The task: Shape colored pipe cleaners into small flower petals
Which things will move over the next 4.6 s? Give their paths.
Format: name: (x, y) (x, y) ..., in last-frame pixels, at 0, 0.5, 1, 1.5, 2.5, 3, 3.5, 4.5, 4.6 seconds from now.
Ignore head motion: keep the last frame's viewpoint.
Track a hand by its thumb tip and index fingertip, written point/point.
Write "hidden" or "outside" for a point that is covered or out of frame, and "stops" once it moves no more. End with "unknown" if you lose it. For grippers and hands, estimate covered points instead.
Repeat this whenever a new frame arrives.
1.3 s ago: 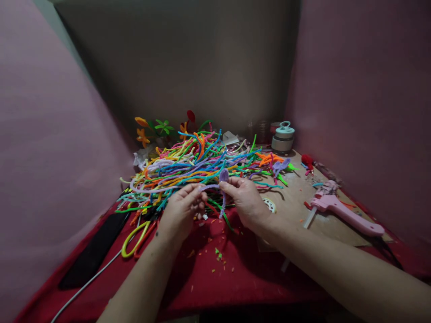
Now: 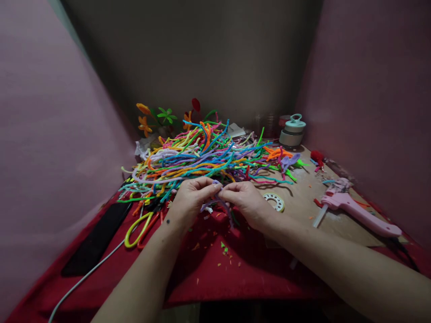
purple pipe cleaner petal: (220, 193) (220, 194) (220, 192) (218, 194) (223, 190) (227, 187) (221, 193) (221, 201) (221, 201)
left hand: (223, 186)/(220, 192) (224, 189)/(221, 193) (223, 192)/(222, 197) (220, 192)/(219, 200) (221, 194)/(219, 195) (219, 191)/(219, 197) (223, 193)/(223, 192) (219, 194)/(219, 200) (220, 195)/(219, 200)
right hand: (221, 196)/(224, 203) (223, 195)/(225, 203) (225, 196)/(223, 198) (223, 197)/(223, 199) (218, 194)/(221, 198) (223, 189)/(227, 194) (218, 203)/(223, 206) (215, 207)/(222, 212) (216, 207)/(221, 213)

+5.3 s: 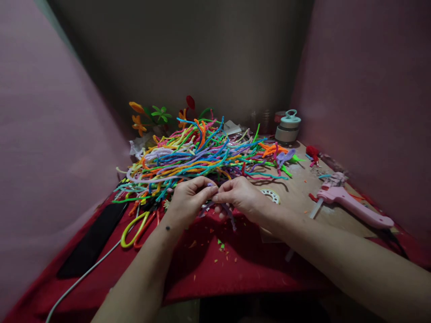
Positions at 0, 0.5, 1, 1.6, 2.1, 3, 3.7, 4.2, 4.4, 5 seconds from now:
purple pipe cleaner petal: (214, 192) (217, 189) (225, 177) (229, 176) (231, 174) (220, 181) (216, 183) (221, 186) (217, 188) (221, 182)
left hand: (218, 189)/(217, 192) (207, 177)/(209, 184) (228, 195)/(225, 198) (233, 201)/(224, 202) (227, 200)/(226, 198) (222, 189)/(219, 185) (217, 188)/(215, 188) (219, 193)/(223, 191) (216, 186)/(217, 188) (217, 192)/(217, 200)
right hand: (213, 199)/(218, 203) (214, 193)/(218, 197) (220, 174)/(223, 178) (224, 171)/(230, 179) (228, 166)/(232, 174) (220, 187)/(221, 187) (217, 185)/(220, 187) (219, 183)/(224, 186) (219, 183)/(220, 186) (220, 187)/(224, 189)

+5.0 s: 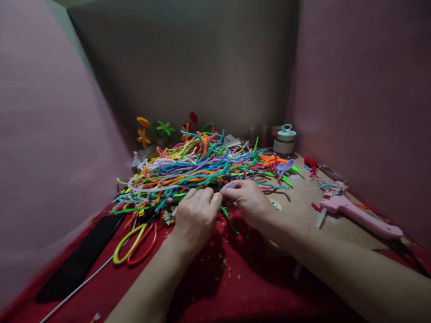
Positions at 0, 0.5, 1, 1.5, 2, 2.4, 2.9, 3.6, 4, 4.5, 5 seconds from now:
purple pipe cleaner petal: (224, 190) (214, 203) (224, 194) (215, 200) (219, 188) (222, 190) (214, 197) (212, 192) (219, 198) (286, 150) (279, 166)
left hand: (219, 200)/(219, 209) (212, 199)/(218, 208) (218, 202)/(220, 210) (210, 196)/(220, 207) (223, 201)/(224, 208) (222, 196)/(222, 199) (216, 190)/(216, 194) (218, 193)/(216, 198) (223, 202)/(219, 209) (291, 160)/(287, 168) (280, 158)/(276, 165)
right hand: (223, 194)/(227, 197) (218, 197)/(220, 197) (224, 194)/(229, 195) (220, 191)/(223, 192) (219, 190)/(218, 189) (215, 192)/(221, 198) (211, 209)/(220, 216) (218, 202)/(214, 199) (221, 185)/(219, 191) unknown

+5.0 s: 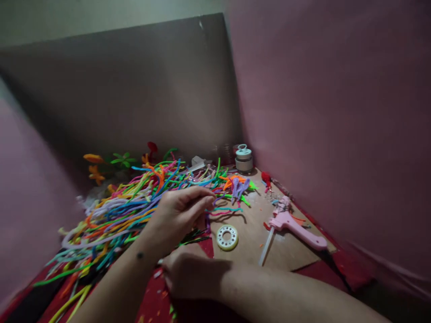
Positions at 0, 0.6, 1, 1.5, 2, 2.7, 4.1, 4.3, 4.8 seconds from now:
long purple pipe cleaner: hidden (142, 205) (126, 202) (187, 209) (156, 214) (141, 253) (146, 249) (145, 251) (141, 270)
scissors with yellow and red handles: (75, 303) (75, 303) (75, 303) (75, 303) (75, 303) (75, 303) outside outside outside
left hand: (213, 199)/(216, 202) (142, 214)/(146, 213) (121, 209)/(125, 209) (156, 237)/(164, 228) (126, 226)/(134, 221) (124, 269)/(143, 254) outside outside outside/(150, 281)

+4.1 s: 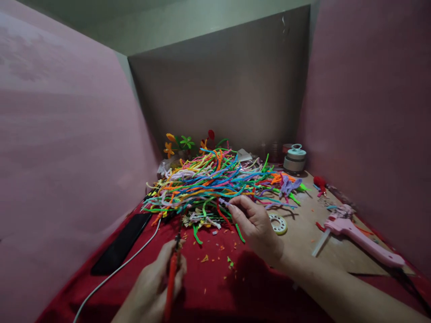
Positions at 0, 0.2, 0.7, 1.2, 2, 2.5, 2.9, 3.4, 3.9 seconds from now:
long purple pipe cleaner: (226, 204) (225, 204) (223, 216) (220, 218) (229, 214) (233, 226) (216, 213) (219, 215) (224, 215)
scissors with yellow and red handles: (173, 267) (196, 269) (209, 255) (204, 262) (167, 235) (160, 237) stops
left hand: (180, 260)/(178, 250) (202, 262)/(204, 257) (207, 252)/(216, 229) (204, 252)/(208, 247) (174, 228)/(169, 226) (230, 209)/(239, 218) (181, 191)/(181, 191) (188, 189)/(189, 188) (197, 179)/(199, 177)
right hand: (230, 208)/(228, 212) (230, 210)/(228, 213) (225, 220)/(220, 225) (222, 225)/(216, 228) (235, 219)/(223, 209) (222, 305)/(204, 293) (245, 188)/(233, 189) (241, 189)/(231, 190) (242, 189)/(231, 191)

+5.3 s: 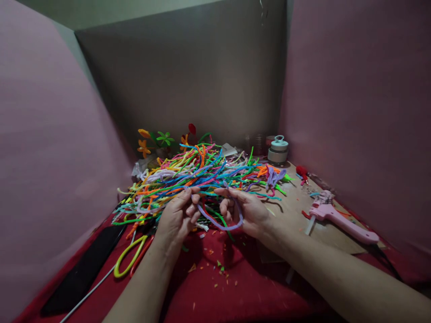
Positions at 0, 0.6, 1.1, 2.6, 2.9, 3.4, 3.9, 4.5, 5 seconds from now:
long purple pipe cleaner: (223, 228) (208, 205) (205, 199) (209, 205) (216, 225) (212, 208) (206, 210) (203, 206) (203, 207)
left hand: (192, 190)/(198, 190) (178, 186)/(181, 182) (204, 194)/(206, 199) (191, 191)/(192, 191) (198, 193)/(204, 193) (208, 197)/(212, 197) (196, 191)/(199, 194) (192, 190)/(194, 194) (197, 191)/(198, 195)
right hand: (228, 190)/(216, 194) (218, 206)/(217, 205) (220, 206)/(218, 199) (228, 191)/(227, 195) (219, 203)/(219, 208) (210, 220)/(215, 227) (216, 212)/(214, 216) (211, 216)/(212, 219) (211, 222)/(212, 230)

